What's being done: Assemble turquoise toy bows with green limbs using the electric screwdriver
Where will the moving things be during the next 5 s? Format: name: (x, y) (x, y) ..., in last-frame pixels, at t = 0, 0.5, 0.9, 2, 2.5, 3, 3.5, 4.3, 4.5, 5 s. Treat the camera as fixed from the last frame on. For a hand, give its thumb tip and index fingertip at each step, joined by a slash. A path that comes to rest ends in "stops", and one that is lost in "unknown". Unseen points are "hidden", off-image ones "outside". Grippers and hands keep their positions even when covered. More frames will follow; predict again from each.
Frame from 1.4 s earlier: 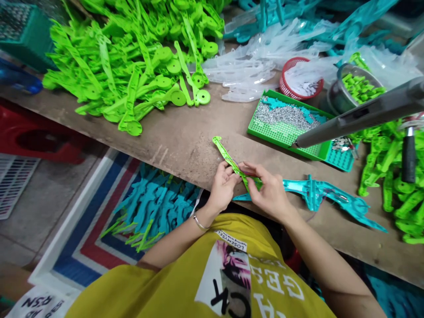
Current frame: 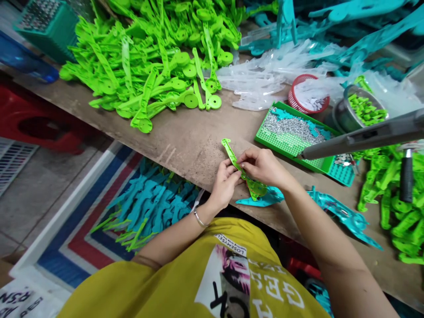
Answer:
green bow limb half with wire channel: (239, 168) (237, 167) (235, 166) (239, 172) (235, 167) (235, 165) (234, 165) (234, 165) (230, 161) (239, 170)
right hand: (244, 165)/(237, 166) (241, 165)/(233, 166) (240, 165)/(231, 166) (233, 161)/(226, 163) (235, 157)/(232, 159) (236, 158)/(230, 158) (237, 159)/(227, 159) (235, 159)/(226, 156) (236, 165)/(224, 158) (254, 163)/(245, 156)

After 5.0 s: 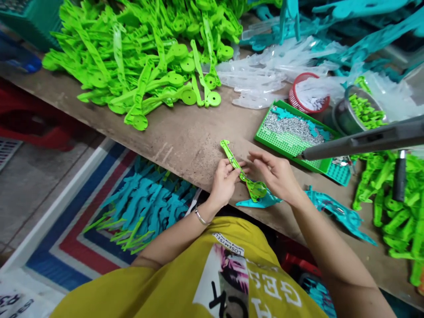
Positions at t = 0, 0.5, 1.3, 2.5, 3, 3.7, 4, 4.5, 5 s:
left hand: (244, 167)/(235, 164) (251, 177)/(236, 162) (252, 179)/(235, 160) (254, 191)/(257, 167) (261, 206)/(272, 190) (265, 205)/(275, 191) stops
right hand: (255, 163)/(246, 156) (253, 191)/(248, 188) (261, 186)/(257, 188) (267, 190)/(264, 192) (277, 188)/(274, 189) (287, 191)/(277, 189) (287, 191)/(279, 192) (297, 193)/(286, 193) (302, 194)/(294, 194)

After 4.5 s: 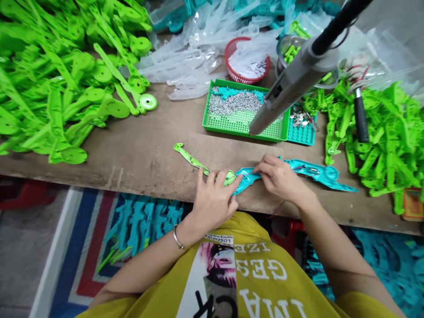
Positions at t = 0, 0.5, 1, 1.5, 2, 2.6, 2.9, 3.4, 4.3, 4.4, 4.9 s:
turquoise toy bow body: (291, 169) (295, 168) (280, 172) stops
translucent plastic blade insert: hidden hidden (185, 91) (186, 88) (175, 96) (188, 174) (190, 174) (195, 175) (183, 179) stops
green bow limb cover: (124, 82) (124, 82) (124, 82) (124, 82) (124, 82) (124, 82) (124, 82) (124, 82) (124, 82) (125, 90) (142, 99)
left hand: (232, 195)/(242, 176) (232, 194)/(242, 176) (221, 157)/(228, 143) (193, 94)/(200, 93) (175, 109)/(181, 105) (203, 174)/(182, 155) (206, 176)/(180, 155) (206, 177)/(180, 152) (160, 131)/(158, 121) (155, 121)/(146, 109) (170, 134)/(163, 125)
right hand: (262, 171)/(254, 174) (268, 170)/(262, 172) (267, 171)/(261, 173) (266, 172)/(262, 174) (267, 173)/(262, 175) (267, 172)/(262, 174) (267, 173)/(262, 174) (267, 172)/(263, 174) (264, 173)/(262, 174) (264, 173)/(262, 174) (250, 160)/(244, 152)

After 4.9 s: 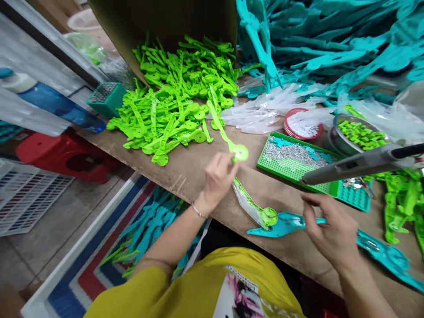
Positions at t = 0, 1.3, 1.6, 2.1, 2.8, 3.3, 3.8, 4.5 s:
green bow limb cover: (224, 134) (246, 194) (244, 194) (247, 197) (249, 197) (251, 191) (257, 185) (255, 183)
gray electric screwdriver: (354, 165) (354, 165) (354, 165) (354, 165) (354, 165) (354, 165) (354, 165) (356, 149)
left hand: (238, 163)/(236, 156) (236, 179)/(231, 165) (236, 178)/(229, 163) (238, 175)/(233, 173) (269, 213)/(261, 208) (284, 229)/(274, 218) (265, 221)/(251, 194) (273, 223)/(270, 194)
right hand: (304, 206)/(299, 196) (241, 195)/(242, 183) (240, 194)/(241, 174) (237, 194)/(238, 195) (261, 196)/(264, 205) (263, 189)/(266, 198) (278, 191)/(281, 197) (311, 146)/(317, 142)

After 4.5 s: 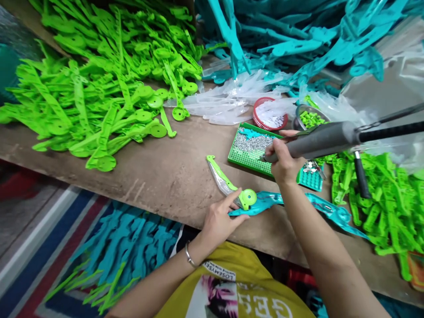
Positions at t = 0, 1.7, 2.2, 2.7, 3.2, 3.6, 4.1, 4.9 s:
gray electric screwdriver: (315, 143) hidden (303, 141) (302, 137) (268, 167) (252, 161) (295, 138) (262, 130)
left hand: (246, 217)/(241, 189) (246, 215)/(244, 190) (251, 220)/(242, 189) (251, 218)/(243, 189) (248, 217)/(244, 202) (248, 217)/(242, 201) (250, 217)/(242, 188) (251, 218)/(243, 190)

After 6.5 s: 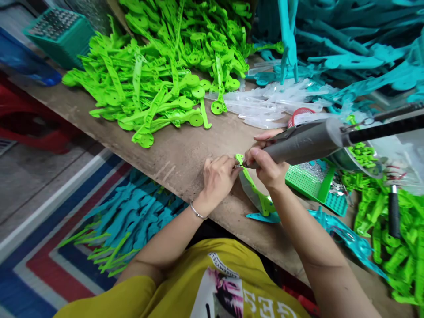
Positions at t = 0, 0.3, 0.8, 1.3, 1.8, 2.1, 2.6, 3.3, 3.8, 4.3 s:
gray electric screwdriver: (299, 145) (301, 145) (303, 143) (277, 136) (259, 128) (358, 154) (374, 183) stops
green bow limb half: hidden hidden hidden hidden hidden hidden hidden hidden outside (325, 247)
left hand: (241, 167)/(238, 166) (240, 167)/(240, 167) (241, 167)/(242, 163) (271, 233)/(270, 201) (267, 221)/(268, 201) (266, 219)/(270, 198) (269, 213)/(279, 201) (247, 216)/(262, 198) (255, 209)/(266, 199) (240, 195)/(248, 184)
right hand: (252, 149)/(259, 139) (253, 149)/(262, 139) (253, 148)/(261, 138) (244, 138)/(249, 133) (233, 139)/(237, 138) (294, 150)/(299, 142) (331, 209)/(352, 186) outside outside (354, 272)/(343, 256)

